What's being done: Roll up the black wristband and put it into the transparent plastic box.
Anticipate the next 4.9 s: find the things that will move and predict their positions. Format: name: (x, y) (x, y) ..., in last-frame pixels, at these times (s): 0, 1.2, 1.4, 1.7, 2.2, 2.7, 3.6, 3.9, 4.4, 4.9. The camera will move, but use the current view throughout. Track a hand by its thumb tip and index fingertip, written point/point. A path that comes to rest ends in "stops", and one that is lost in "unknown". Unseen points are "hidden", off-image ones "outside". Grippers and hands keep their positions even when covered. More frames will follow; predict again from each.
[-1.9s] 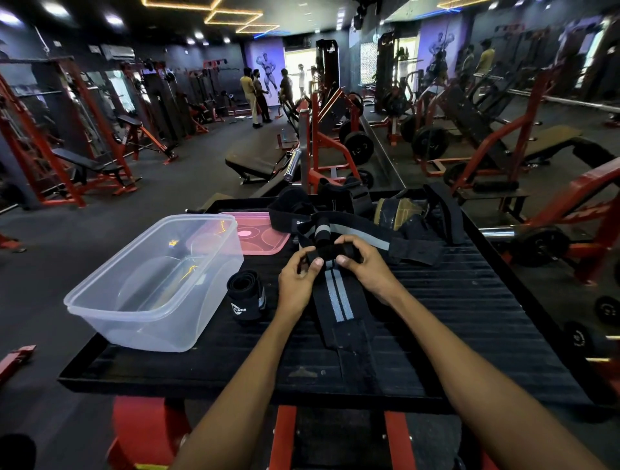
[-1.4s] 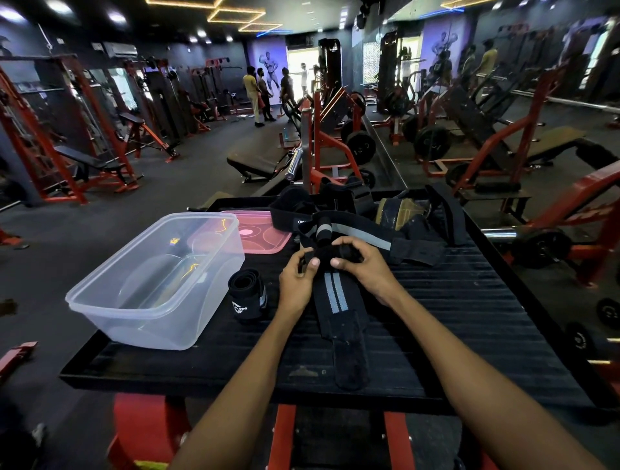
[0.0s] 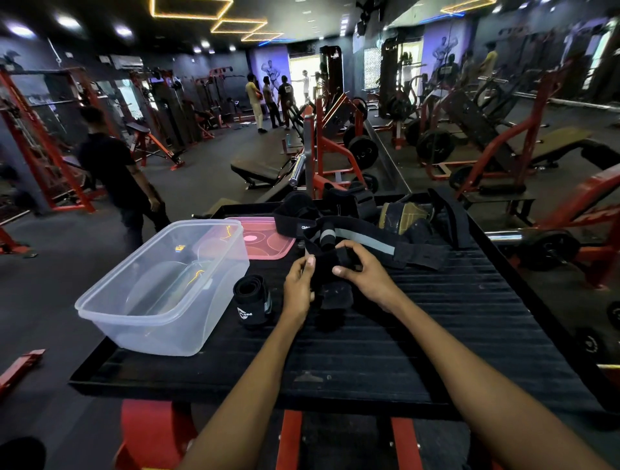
black wristband with white logo: (253, 300) (253, 300) (253, 300) (253, 300) (253, 300) (248, 295) (92, 262) (123, 286) (123, 315) (131, 312)
black wristband with white logo: (331, 271) (330, 265) (333, 264) (336, 265) (329, 257) (296, 291) (146, 260) (147, 286) (153, 317) (155, 316)
left hand: (311, 259)/(318, 258) (323, 257)/(323, 246) (324, 258)/(324, 248) (331, 260)/(330, 249) (311, 262)/(317, 251) (272, 297)/(234, 283) (116, 260)/(90, 240) (131, 299)/(121, 275) (138, 304)/(136, 293) (138, 306)/(141, 291)
right hand: (332, 270)/(333, 251) (336, 251)/(332, 248) (336, 251)/(332, 246) (339, 251)/(334, 250) (328, 264)/(337, 245) (290, 300)/(301, 269) (142, 272)/(149, 246) (154, 300)/(162, 276) (150, 307)/(167, 298) (151, 308)/(162, 291)

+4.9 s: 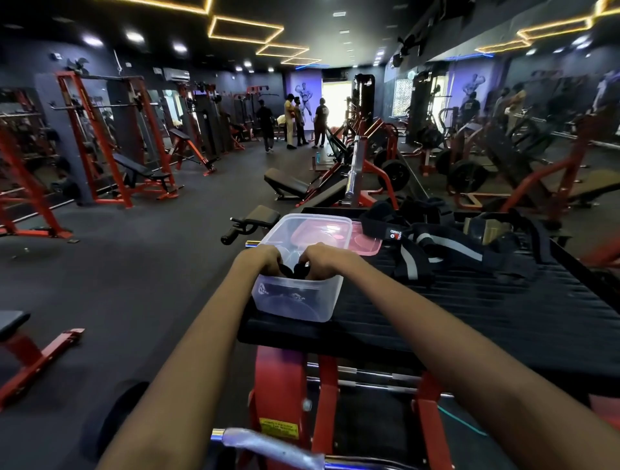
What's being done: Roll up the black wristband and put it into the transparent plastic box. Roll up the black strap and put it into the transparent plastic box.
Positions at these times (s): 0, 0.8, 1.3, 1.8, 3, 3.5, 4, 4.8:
black wristband with white logo: (304, 284) (313, 275) stops
black strap with grey stripe: (414, 262) (414, 262) (414, 262) (414, 262) (408, 264) (397, 279) (410, 294) (428, 304)
black strap with grey stripe: (460, 249) (460, 249) (460, 249) (457, 250) (453, 287) (470, 288) (438, 261) (485, 284)
left hand: (284, 276)/(277, 266) (311, 240)/(306, 226) (412, 269)/(405, 266) (423, 296)/(400, 281) (430, 269)/(395, 250) (423, 269)/(396, 270) (403, 277)/(392, 285) (418, 270)/(400, 291)
right hand: (302, 277)/(301, 267) (317, 240)/(321, 230) (448, 266)/(445, 262) (454, 265)/(457, 247) (476, 259)/(461, 257) (450, 288)/(424, 277) (450, 252)/(435, 241) (509, 268)/(507, 243)

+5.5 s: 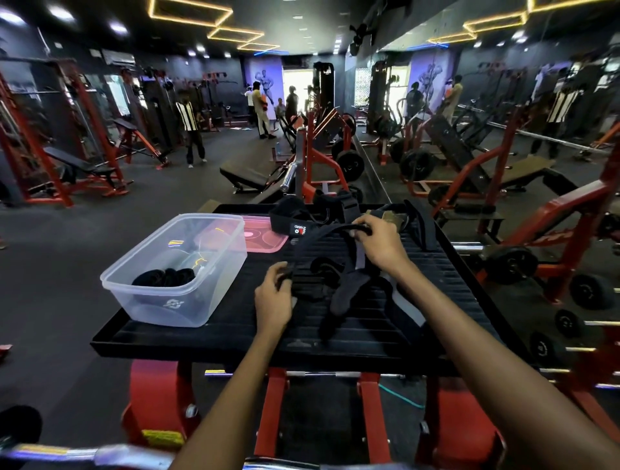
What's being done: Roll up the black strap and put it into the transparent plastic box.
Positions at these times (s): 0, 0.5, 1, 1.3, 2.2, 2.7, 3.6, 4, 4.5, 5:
black strap with grey stripe: (329, 257) (298, 263) (294, 284) (309, 285) (323, 278) (351, 299) (314, 272) (303, 271) (328, 287) (316, 304)
black strap with grey stripe: (405, 308) (405, 308) (405, 308) (405, 308) (405, 308) (398, 296) (424, 285) stops
left hand: (285, 282)/(285, 265) (264, 246)/(293, 260) (236, 251)/(280, 266) (277, 258)/(279, 250) (245, 260)/(242, 256) (321, 264)/(324, 267) (284, 260)/(280, 250) (285, 256)/(279, 253) (268, 262)/(259, 259) (285, 265)/(279, 256)
right hand: (354, 231)/(350, 231) (324, 261)/(327, 255) (294, 269)/(280, 262) (303, 256)/(293, 248) (379, 246)/(384, 269) (388, 267)/(398, 259) (302, 251)/(300, 247) (309, 245)/(305, 243) (327, 276)/(330, 277) (326, 278)/(327, 279)

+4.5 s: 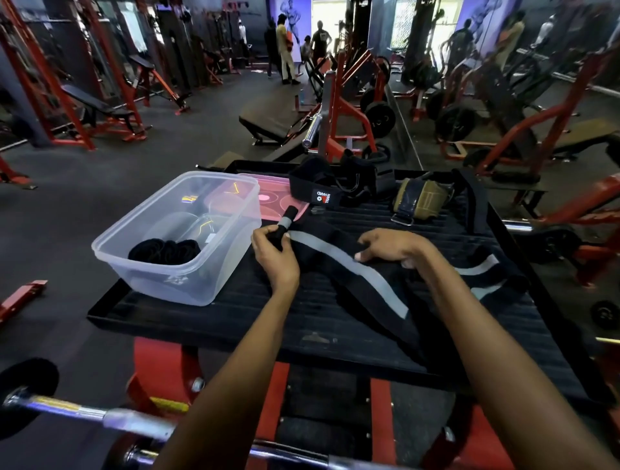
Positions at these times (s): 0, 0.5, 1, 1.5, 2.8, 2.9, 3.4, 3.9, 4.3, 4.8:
black strap with grey stripe: (354, 269) (338, 288) (341, 290) (337, 289) (340, 287) (340, 287) (343, 286) (344, 286) (343, 282) (344, 279)
left hand: (285, 235)/(275, 231) (305, 241)/(298, 229) (311, 244)/(311, 231) (323, 230)/(320, 220) (328, 218)/(331, 214) stops
right hand: (354, 259)/(358, 259) (353, 261)/(353, 261) (333, 228)/(330, 227) (339, 217)/(340, 212) (349, 220)/(345, 210) (345, 217)/(344, 207) (346, 220)/(351, 204) (342, 223)/(345, 215) stops

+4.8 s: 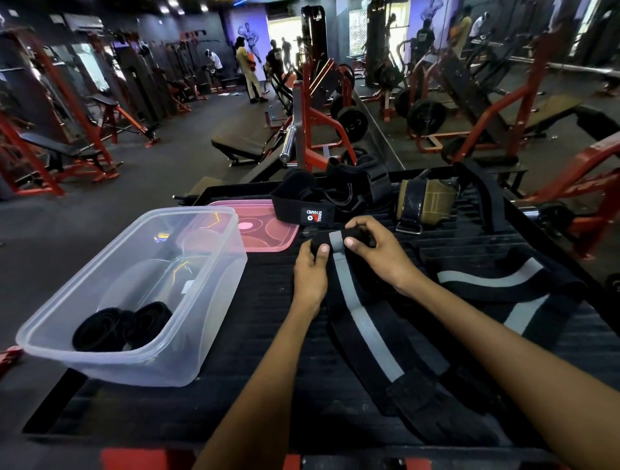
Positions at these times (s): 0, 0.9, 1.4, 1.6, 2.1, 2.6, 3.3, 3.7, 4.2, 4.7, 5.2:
black strap with grey stripe: (356, 312) (349, 316) (351, 312) (350, 311) (356, 301) (357, 293) (351, 276) (348, 269) (347, 259) (346, 248) (343, 244)
right hand: (345, 241)/(345, 229) (341, 240)/(342, 225) (347, 242)/(346, 232) (341, 244)/(340, 233) (347, 237)/(345, 230) (350, 237)/(346, 235) (348, 234)/(349, 230) (350, 233)/(348, 230) (355, 228)/(355, 227) (357, 234)/(351, 228) (349, 236)/(342, 229)

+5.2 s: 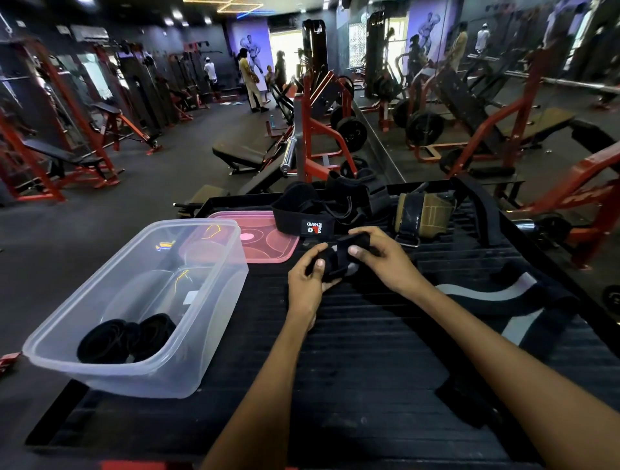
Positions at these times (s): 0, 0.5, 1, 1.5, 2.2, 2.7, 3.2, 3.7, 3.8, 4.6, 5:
black strap with grey stripe: (342, 257) (355, 268) (352, 268) (339, 255) (260, 290) stops
black strap with grey stripe: (501, 301) (501, 301) (501, 301) (501, 301) (501, 301) (501, 301) (485, 307) (428, 291) (408, 288) (376, 308) (379, 305)
left hand: (324, 258)/(328, 245) (338, 271)/(345, 247) (326, 264)/(338, 253) (302, 302)/(295, 285) (279, 353)/(249, 327) (279, 354)/(254, 332) (383, 299)/(388, 287) (374, 282)/(371, 271) (355, 277)/(352, 262) (343, 277)/(336, 268) (351, 277)/(343, 261)
right hand: (348, 249)/(342, 243) (362, 248)/(358, 238) (345, 266)/(348, 262) (331, 270)/(333, 249) (255, 314)/(263, 277) (298, 303)/(303, 269) (432, 315)/(440, 262) (436, 257)/(421, 252) (412, 255)/(396, 244) (363, 276)/(356, 265) (365, 272)/(361, 263)

